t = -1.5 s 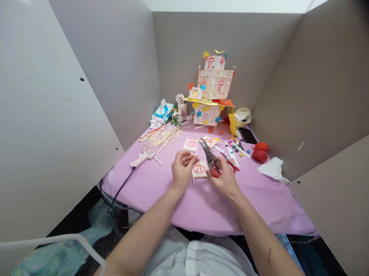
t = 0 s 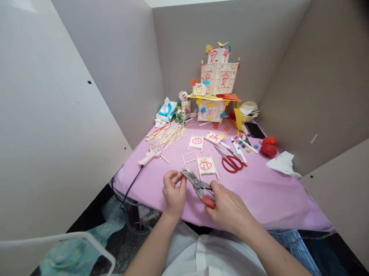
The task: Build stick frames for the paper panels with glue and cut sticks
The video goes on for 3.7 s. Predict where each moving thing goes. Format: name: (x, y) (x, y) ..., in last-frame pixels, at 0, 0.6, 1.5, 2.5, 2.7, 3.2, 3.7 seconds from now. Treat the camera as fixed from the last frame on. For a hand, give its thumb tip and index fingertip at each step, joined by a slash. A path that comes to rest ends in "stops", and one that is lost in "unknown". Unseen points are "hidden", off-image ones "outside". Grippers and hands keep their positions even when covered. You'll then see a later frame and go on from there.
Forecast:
red-handled metal snips: (201, 189) (230, 168) (261, 146) (258, 149) (258, 147) (224, 149) (228, 144)
short wooden stick: (182, 173) (180, 170) (192, 144) hidden hidden (210, 158) (213, 159)
short wooden stick: (188, 154) (188, 154) (188, 154) (190, 153) (190, 152) (209, 160) (214, 160)
left hand: (185, 177)/(176, 173) (186, 171)/(175, 168) (194, 145)/(194, 142) (189, 154)/(190, 154) (189, 153)/(190, 153) (216, 155)/(212, 156) (221, 164)/(218, 163)
right hand: (212, 203)/(212, 197) (226, 179)/(228, 174) (249, 151)/(251, 149) (247, 152)/(248, 149) (247, 152)/(248, 149) (216, 157)/(221, 149) (216, 156)/(220, 153)

